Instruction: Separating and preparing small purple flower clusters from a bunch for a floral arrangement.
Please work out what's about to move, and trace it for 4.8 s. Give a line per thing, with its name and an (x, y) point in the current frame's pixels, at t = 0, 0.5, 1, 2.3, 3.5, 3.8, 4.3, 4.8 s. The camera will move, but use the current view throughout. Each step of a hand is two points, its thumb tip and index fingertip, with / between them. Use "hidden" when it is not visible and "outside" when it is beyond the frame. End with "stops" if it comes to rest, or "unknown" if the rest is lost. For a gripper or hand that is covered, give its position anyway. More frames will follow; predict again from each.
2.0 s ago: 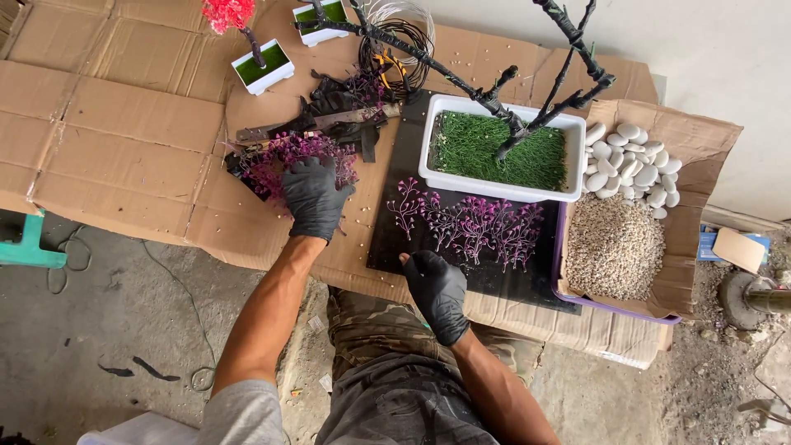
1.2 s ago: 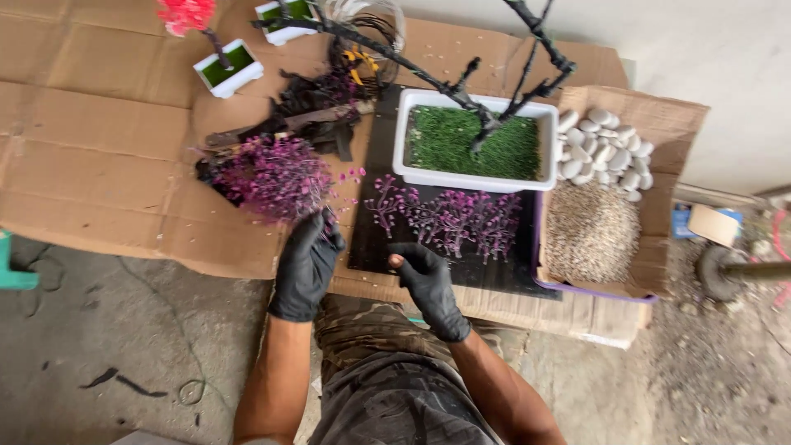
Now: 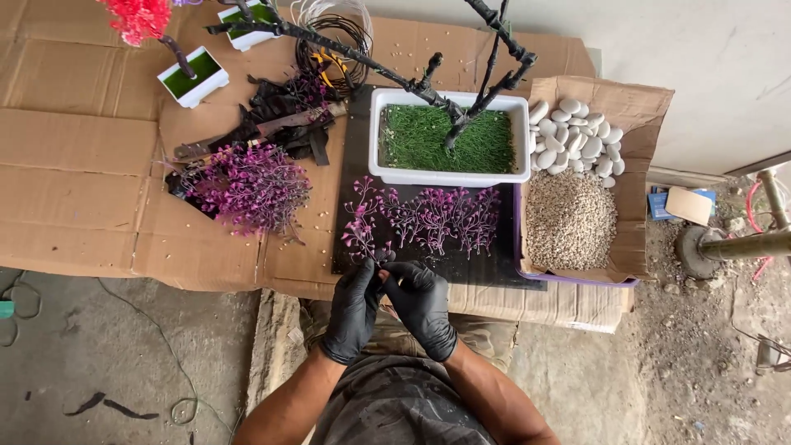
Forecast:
small purple flower sprig: (361, 237) (368, 246) (382, 258) (357, 259) (426, 216) hidden hidden hidden
left hand: (372, 258)/(378, 252) (357, 262)/(366, 257) (369, 305)/(385, 316) (348, 277)/(355, 261) (341, 283)/(351, 272) (323, 267)/(320, 252) (284, 195)/(289, 178) (294, 181)/(288, 171)
right hand: (379, 270)/(381, 269) (432, 251)/(434, 257) (418, 276)/(418, 280) (372, 292)/(375, 284) (421, 234)/(421, 240) (396, 254)/(397, 255) (394, 293)/(392, 288) (392, 297)/(389, 288)

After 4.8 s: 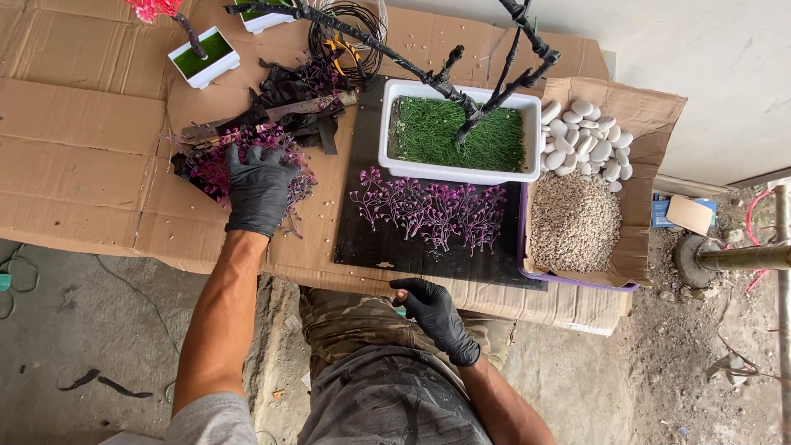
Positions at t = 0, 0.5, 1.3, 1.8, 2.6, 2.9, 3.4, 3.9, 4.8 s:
bunch of purple flower sprigs: hidden (252, 151) (273, 195) (344, 259) (336, 281) (366, 289) (394, 295) (401, 294) (377, 309)
small purple flower sprig: hidden hidden hidden (420, 253) (447, 256) (496, 213) (487, 218) (487, 218) hidden
left hand: (300, 170)/(295, 158) (254, 146)/(249, 137) (230, 193)/(250, 177) (313, 243)/(328, 232) (315, 251)/(330, 243) (345, 262)/(361, 257) (377, 271)/(392, 266) (387, 269)/(403, 258) (361, 285)/(378, 278)
right hand: (394, 291)/(391, 281) (391, 296)/(387, 288) (356, 284)/(353, 265) (389, 245)/(391, 244) (456, 254)/(465, 247) (491, 225)/(501, 222) (470, 258)/(466, 238) (424, 274)/(426, 270) (483, 216)/(472, 209)

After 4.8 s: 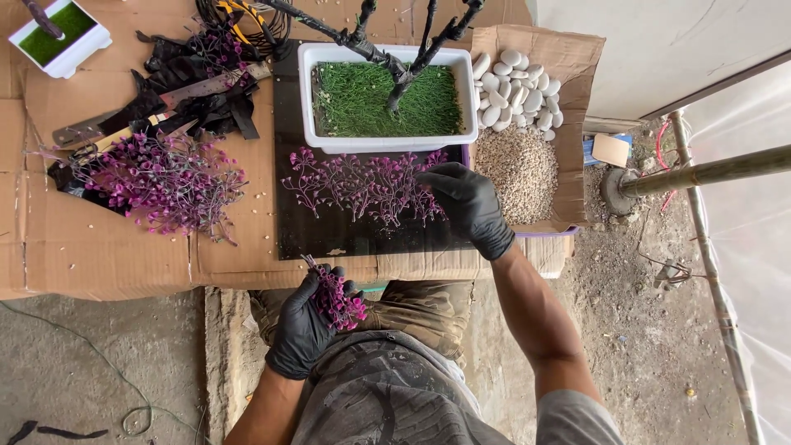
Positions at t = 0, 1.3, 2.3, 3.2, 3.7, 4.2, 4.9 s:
bunch of purple flower sprigs: (335, 298) (351, 290) (350, 286) (363, 313) (332, 230) (340, 218) (271, 223)
left hand: (313, 276)/(330, 266) (326, 269)/(341, 259) (328, 265)/(344, 255) (374, 269)/(378, 270) (357, 284)/(345, 249) (365, 247)/(358, 235) (300, 246)/(297, 240)
right hand: (428, 184)/(416, 179) (415, 205)/(427, 194) (407, 208)/(416, 207) (369, 271)/(364, 259) (373, 221)/(377, 219) (356, 255)/(362, 247) (385, 262)/(387, 267)

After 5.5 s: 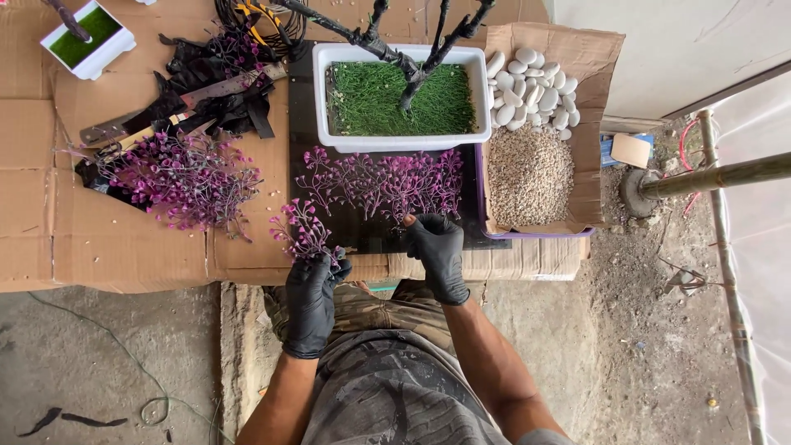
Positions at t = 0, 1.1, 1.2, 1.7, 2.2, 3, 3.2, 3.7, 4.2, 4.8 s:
bunch of purple flower sprigs: (304, 231) (300, 232) (290, 242) (314, 232) (280, 233) (313, 224) (315, 224) (325, 221) (333, 231) (346, 235)
left hand: (327, 255)/(324, 247) (294, 241)/(291, 242) (275, 241)/(265, 243) (310, 259)/(316, 255) (306, 262)/(311, 252) (333, 256)/(329, 250) (335, 256)/(331, 250) (348, 254)/(344, 242) (349, 253)/(345, 248) (364, 257)/(362, 248)
right hand: (403, 216)/(406, 222) (390, 257)/(393, 266) (386, 277)/(392, 283) (366, 283)/(373, 281) (397, 223)/(397, 228) (403, 210)/(401, 217) (402, 217)/(399, 218) (340, 261)/(341, 261) (354, 258)/(355, 258) (344, 261)/(350, 251)

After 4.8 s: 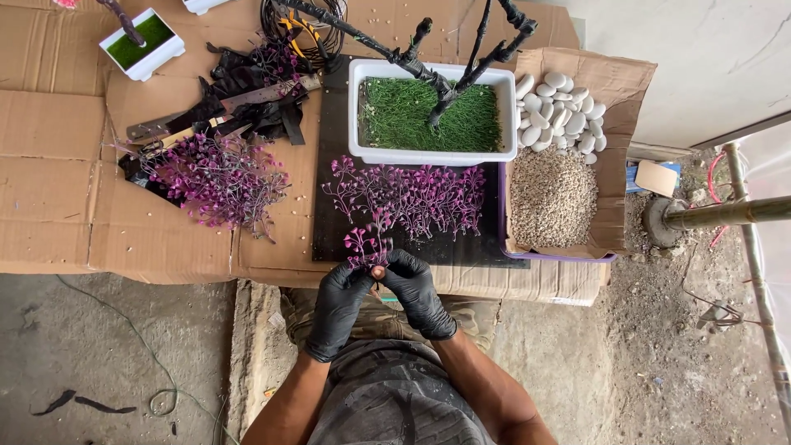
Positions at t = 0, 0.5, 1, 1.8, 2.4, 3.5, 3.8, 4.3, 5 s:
bunch of purple flower sprigs: (368, 244) (381, 236) (384, 246) (336, 236) (338, 229) hidden hidden hidden hidden
left hand: (384, 267)/(382, 257) (387, 277)/(378, 257) (376, 265)/(382, 265) (342, 267)/(345, 257) (340, 268)/(339, 261) (348, 267)/(359, 261) (332, 264)/(338, 257) (272, 205)/(259, 190) (268, 190)/(257, 174)
right hand: (365, 269)/(370, 259) (376, 263)/(384, 263) (366, 266)/(377, 259) (388, 253)/(397, 243) (388, 221)/(391, 218) (360, 225)/(367, 224) (363, 216)/(372, 222) (362, 250)/(363, 244) (368, 243)/(370, 241)

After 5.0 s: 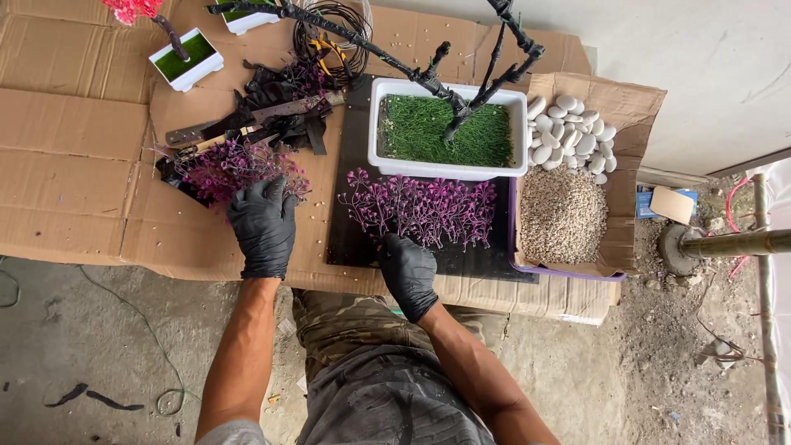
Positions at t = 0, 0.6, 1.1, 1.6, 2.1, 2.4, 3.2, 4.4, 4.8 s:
small bunch of purple flower sprigs: hidden hidden hidden (242, 160) (294, 221) (317, 236) (305, 253) (347, 252) (369, 300)
left hand: (292, 195)/(283, 180) (275, 197)/(266, 178) (298, 206)/(284, 175) (245, 163)/(236, 156) (263, 214)/(273, 193) (307, 236)/(305, 216) (275, 246)/(275, 236) (344, 257)/(341, 248) (365, 280)/(369, 279)
right hand: (382, 249)/(384, 247) (379, 250)/(381, 249) (361, 292)/(349, 275) (358, 282)/(354, 274) (328, 274)/(330, 264) (330, 265)/(335, 263) (370, 250)/(368, 253) (369, 240)/(363, 232) (369, 269)/(370, 258)

